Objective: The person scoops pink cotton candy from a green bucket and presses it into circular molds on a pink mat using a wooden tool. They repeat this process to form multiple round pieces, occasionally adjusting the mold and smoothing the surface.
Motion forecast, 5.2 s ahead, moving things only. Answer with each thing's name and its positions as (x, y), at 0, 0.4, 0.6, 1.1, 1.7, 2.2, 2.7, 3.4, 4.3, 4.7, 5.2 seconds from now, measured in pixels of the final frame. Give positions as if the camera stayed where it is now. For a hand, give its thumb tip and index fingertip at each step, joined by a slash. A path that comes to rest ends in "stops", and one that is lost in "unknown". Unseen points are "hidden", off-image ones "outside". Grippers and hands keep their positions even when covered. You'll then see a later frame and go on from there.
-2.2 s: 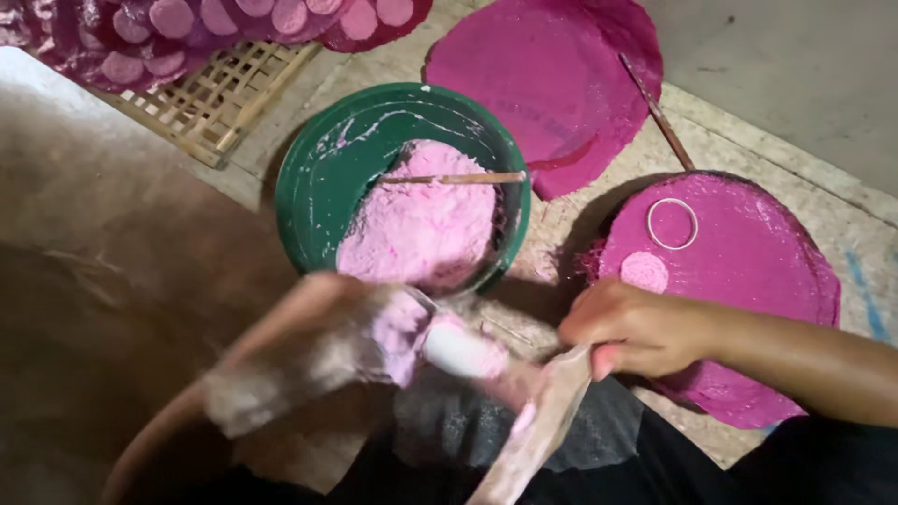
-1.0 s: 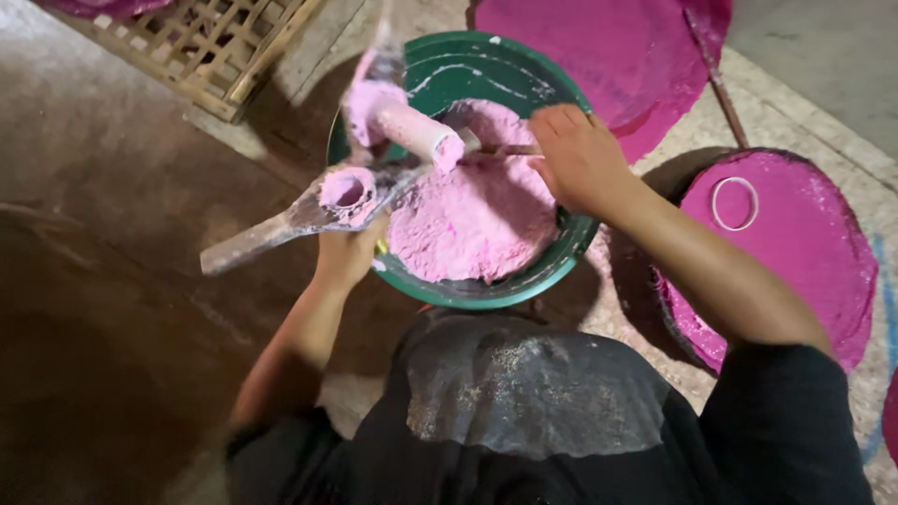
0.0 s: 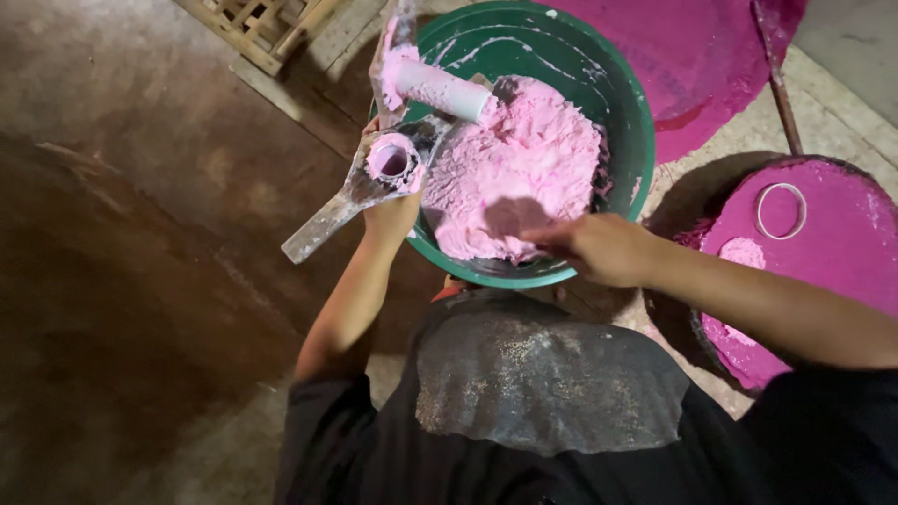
wooden dough press with brass nozzle: (393, 140) (497, 173) (542, 175) (504, 127) (515, 109) (561, 178) (573, 169) (495, 101) (497, 116) (415, 83) (812, 352)
wooden spatula stick: (540, 250) (661, 189) (625, 181) (589, 127) (603, 197) hidden hidden (593, 210) (677, 107) (588, 133) (537, 150)
left hand: (425, 164)/(398, 132) (514, 187)/(522, 121) (560, 198)/(556, 136) (528, 135)/(506, 88) (537, 114)/(523, 52) (585, 213)/(599, 133) (590, 203)/(606, 115) (517, 135)/(485, 59) (514, 204)/(518, 149) (460, 162)/(458, 138) (676, 340)/(701, 295)
right hand: (561, 257)/(525, 240) (677, 196)/(651, 185) (677, 188)/(643, 174) (643, 207)/(631, 146) (621, 228)/(611, 188) (650, 219)/(638, 194) (642, 223)/(646, 204) (615, 235)/(603, 199) (672, 130)/(655, 98) (595, 151)/(570, 118) outside

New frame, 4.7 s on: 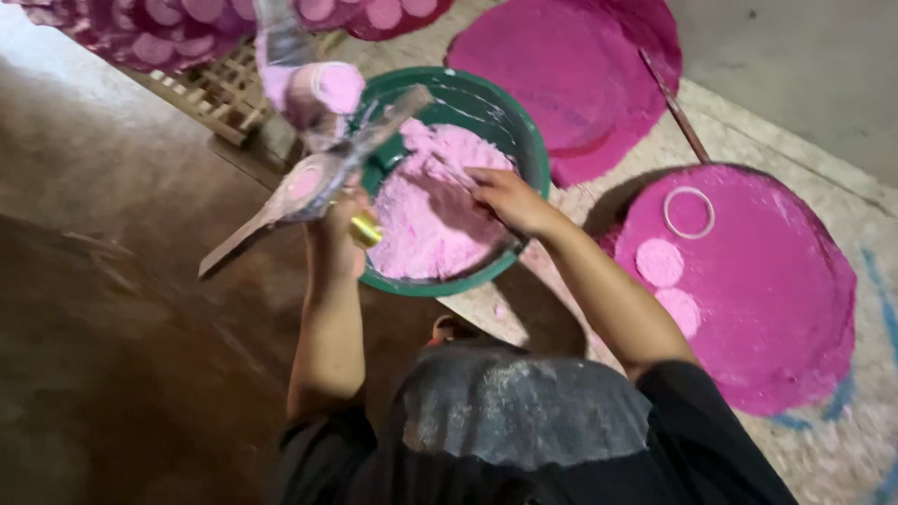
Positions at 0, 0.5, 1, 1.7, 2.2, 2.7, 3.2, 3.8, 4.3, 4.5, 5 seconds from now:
wooden dough press with brass nozzle: (320, 154) (591, 307) (671, 367) (806, 419) (797, 390) (678, 332) (689, 256) (687, 248) (660, 258) (689, 252) (668, 233)
wooden spatula stick: (460, 177) (412, 190) stops
white ring mold: (689, 212) (689, 212) (689, 212) (689, 212) (633, 270) stops
round tray stacked with pink mesh mats: (735, 285) (735, 285) (735, 285) (678, 288) (718, 279) stops
left hand: (359, 204)/(359, 188) (533, 322)/(553, 287) (618, 398)/(669, 366) (567, 251)/(557, 228) (595, 298)/(602, 293) (620, 194)/(687, 199) (602, 158)/(628, 154) (610, 152)/(640, 155) (601, 155)/(624, 156) (618, 153)/(643, 156) (616, 127)/(654, 133)
right hand: (468, 189)/(454, 169) (717, 315)/(717, 228) (743, 458)/(739, 340) (747, 492)/(737, 427) (754, 473)/(735, 402) (744, 390)/(660, 398) (755, 289)/(708, 349) (737, 284)/(716, 321) (709, 290)/(685, 346) (730, 284)/(708, 321) (707, 276)/(678, 284)

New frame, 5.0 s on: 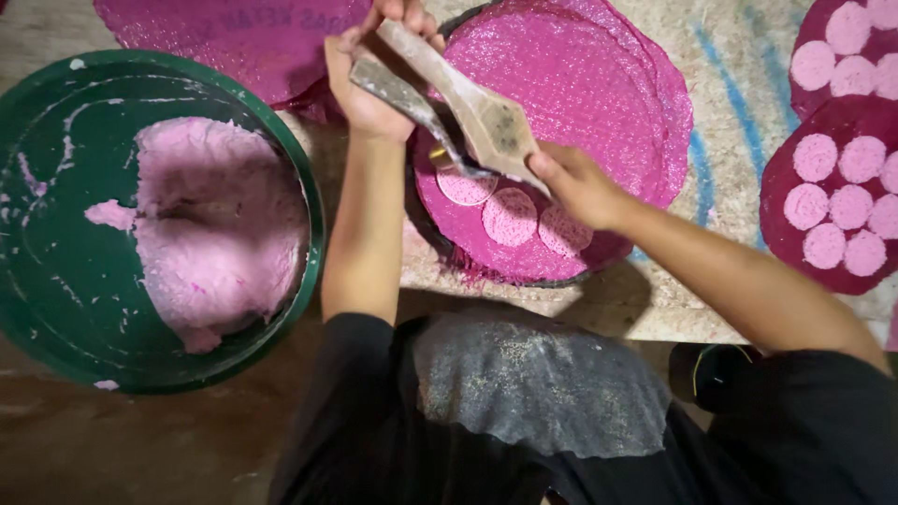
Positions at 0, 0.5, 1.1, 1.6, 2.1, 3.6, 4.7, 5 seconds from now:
wooden dough press with brass nozzle: (477, 126) (622, 150) (692, 173) (667, 180) (524, 182) (494, 121) (635, 131) (692, 162)
white ring mold: (466, 175) (466, 174) (466, 113) (464, 141) hidden (472, 153) (466, 145) (488, 84)
left hand: (351, 32)/(398, 20) (473, 217)/(465, 117) (421, 122)/(402, 74) (464, 180)/(470, 175) (418, 84)/(462, 50) (375, 44)/(401, 58) (458, 185)/(468, 100) (478, 130)/(492, 22)
right hand: (533, 153)/(521, 160) (675, 218)/(615, 172) (728, 252)/(653, 215) (712, 246)/(635, 210) (588, 180)/(564, 225) (545, 120)/(563, 161) (676, 183)/(622, 188) (711, 225)/(657, 221)

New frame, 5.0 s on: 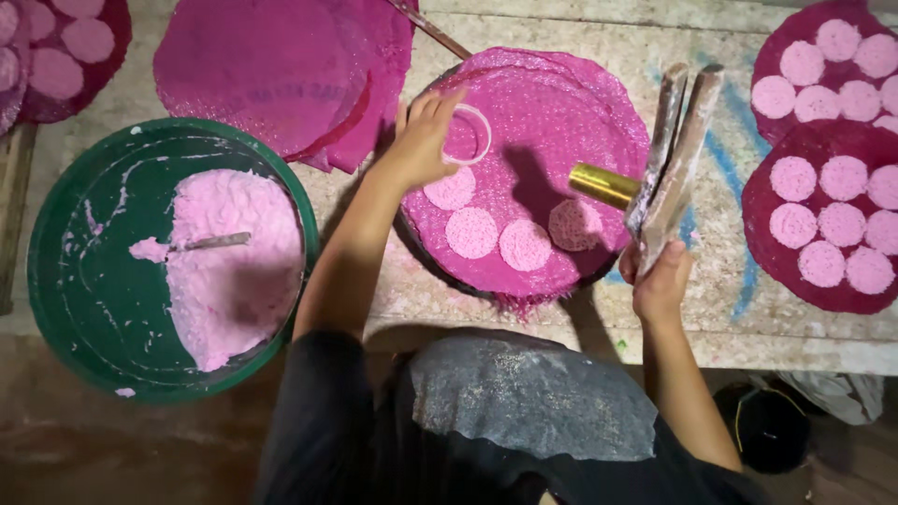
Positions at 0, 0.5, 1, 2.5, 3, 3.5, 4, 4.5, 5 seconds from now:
wooden dough press with brass nozzle: (657, 189) (480, 348) (330, 402) (99, 297) (71, 291) (159, 277) (112, 276) (164, 267) (167, 267)
wooden spatula stick: (210, 243) (210, 243) (210, 243) hidden (153, 279) (174, 280) (155, 254) (112, 298) (153, 287)
left hand: (460, 174)/(463, 84) (488, 365)/(515, 295) (279, 383)/(295, 358) (138, 296)/(91, 288) (113, 290)/(39, 266) (209, 281)/(168, 249) (156, 272)/(111, 243) (181, 270)/(161, 239) (192, 270)/(154, 236)
right hand: (680, 245)/(635, 247) (556, 339)/(544, 270) (398, 382)/(409, 349) (227, 256)/(240, 247) (176, 268)/(164, 263) (241, 265)/(221, 256) (237, 244)/(217, 238) (157, 290)/(140, 283) (202, 282)/(178, 271)

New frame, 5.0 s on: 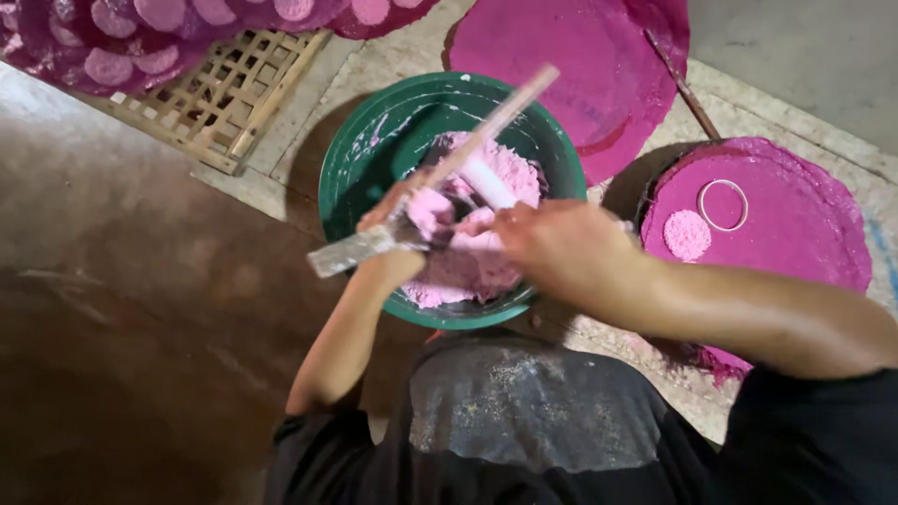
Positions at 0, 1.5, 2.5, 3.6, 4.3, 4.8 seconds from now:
wooden dough press with brass nozzle: (421, 208) (619, 253) (798, 333) (859, 321) (771, 271) (724, 256)
wooden spatula stick: (484, 224) (431, 225) stops
white ring mold: (724, 205) (724, 205) (737, 209) (656, 265) (679, 267) (679, 267)
left hand: (437, 220)/(427, 177) (573, 311)/(591, 294) (776, 223)/(787, 187) (640, 297)/(644, 278) (696, 178)/(719, 165) (636, 173)/(657, 171)
right hand: (526, 239)/(509, 221) (747, 197)/(653, 131) (816, 441)/(767, 377) (826, 409)/(791, 348) (832, 302)/(777, 347) (776, 277)/(756, 341)

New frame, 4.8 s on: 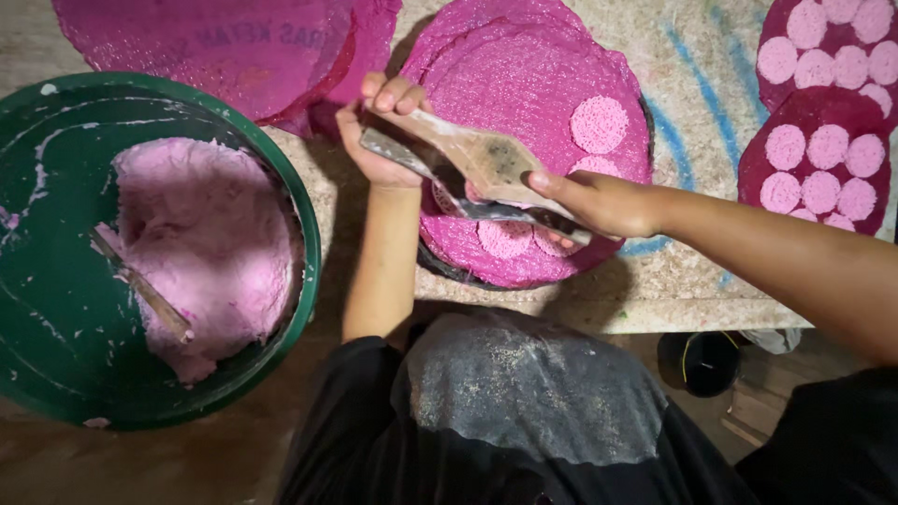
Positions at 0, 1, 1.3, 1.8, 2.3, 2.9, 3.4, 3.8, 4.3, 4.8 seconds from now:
wooden dough press with brass nozzle: (480, 171) (495, 150) (484, 148) (541, 151) (676, 176) (672, 178) (641, 179) (527, 186) (475, 142) (480, 115)
white ring mold: (461, 187) (461, 187) (461, 187) (461, 187) (466, 121) (460, 133) (464, 155) stops
left hand: (342, 113)/(368, 98) (373, 78)/(395, 75) (360, 61)/(384, 60) (447, 177)/(446, 116) (470, 156)/(444, 57) (448, 179)/(439, 141) (467, 193)/(468, 189) (391, 82)/(456, 55) (310, 63)/(364, 80) (326, 26)/(379, 52)
right hand: (534, 176)/(552, 238) (546, 158)/(557, 199) (537, 158)/(540, 196) (616, 198)/(553, 211) (723, 242)/(650, 209) (716, 237)/(634, 208) (687, 239)/(618, 209) (583, 185)/(559, 228) (523, 144)/(542, 186) (531, 124)/(543, 149)

